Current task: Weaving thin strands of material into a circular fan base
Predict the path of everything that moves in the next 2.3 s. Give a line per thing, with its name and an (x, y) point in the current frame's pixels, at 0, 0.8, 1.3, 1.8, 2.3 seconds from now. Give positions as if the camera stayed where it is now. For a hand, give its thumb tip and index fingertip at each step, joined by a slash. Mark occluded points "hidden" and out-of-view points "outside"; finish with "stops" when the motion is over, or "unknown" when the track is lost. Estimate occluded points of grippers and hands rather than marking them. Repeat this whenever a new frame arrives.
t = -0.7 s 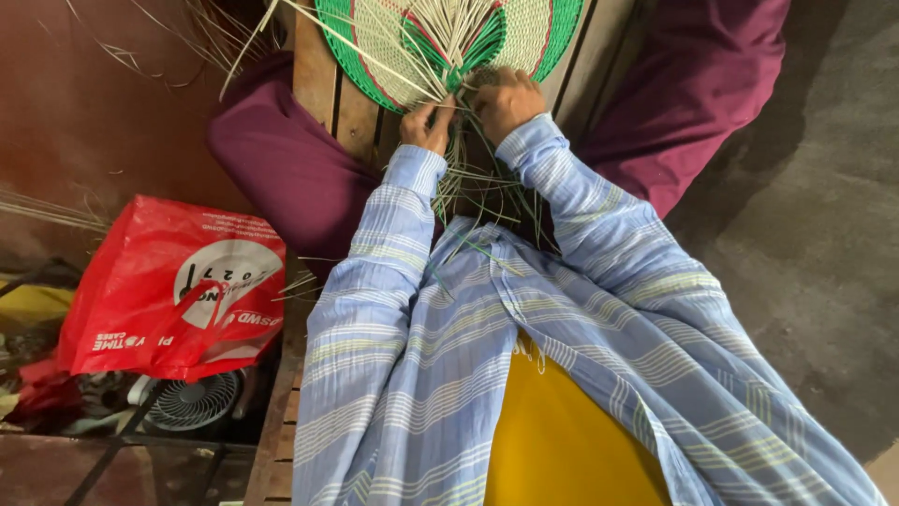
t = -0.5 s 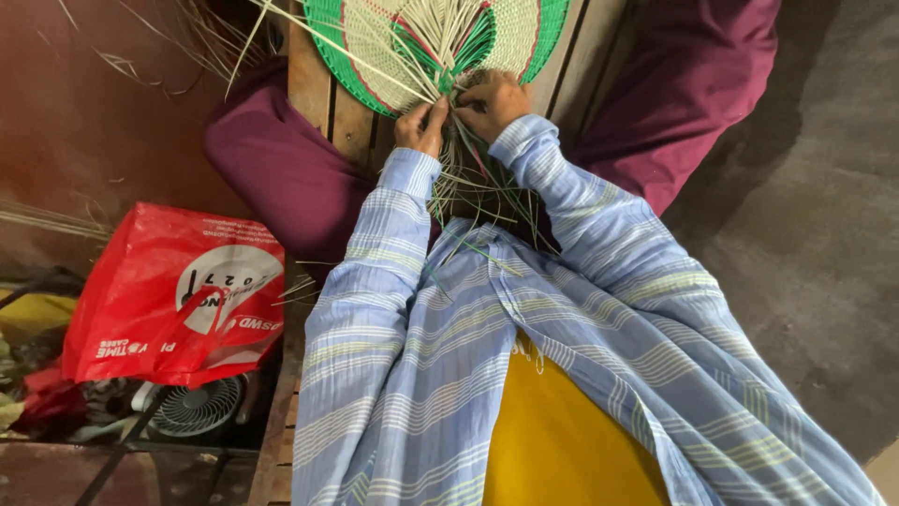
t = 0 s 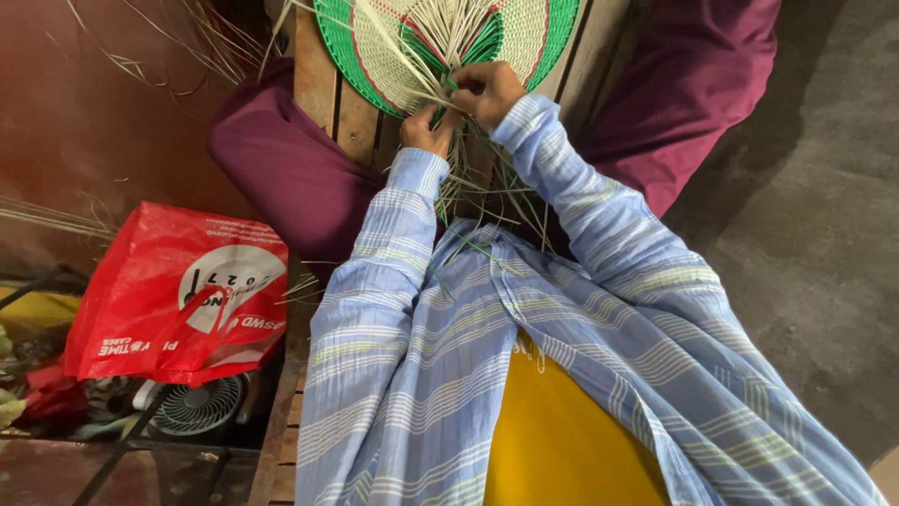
bunch of thin cream weaving strands: (407, 59) (481, 137) (545, 173) (505, 157) (503, 168)
left hand: (459, 107)/(450, 106) (459, 94)/(446, 123) (463, 94)/(463, 123) (467, 95)/(456, 107) (471, 96)/(458, 106)
right hand: (453, 97)/(450, 93) (479, 121)/(496, 135) (699, 100)/(691, 109) (479, 89)/(479, 97) (469, 92)/(483, 81)

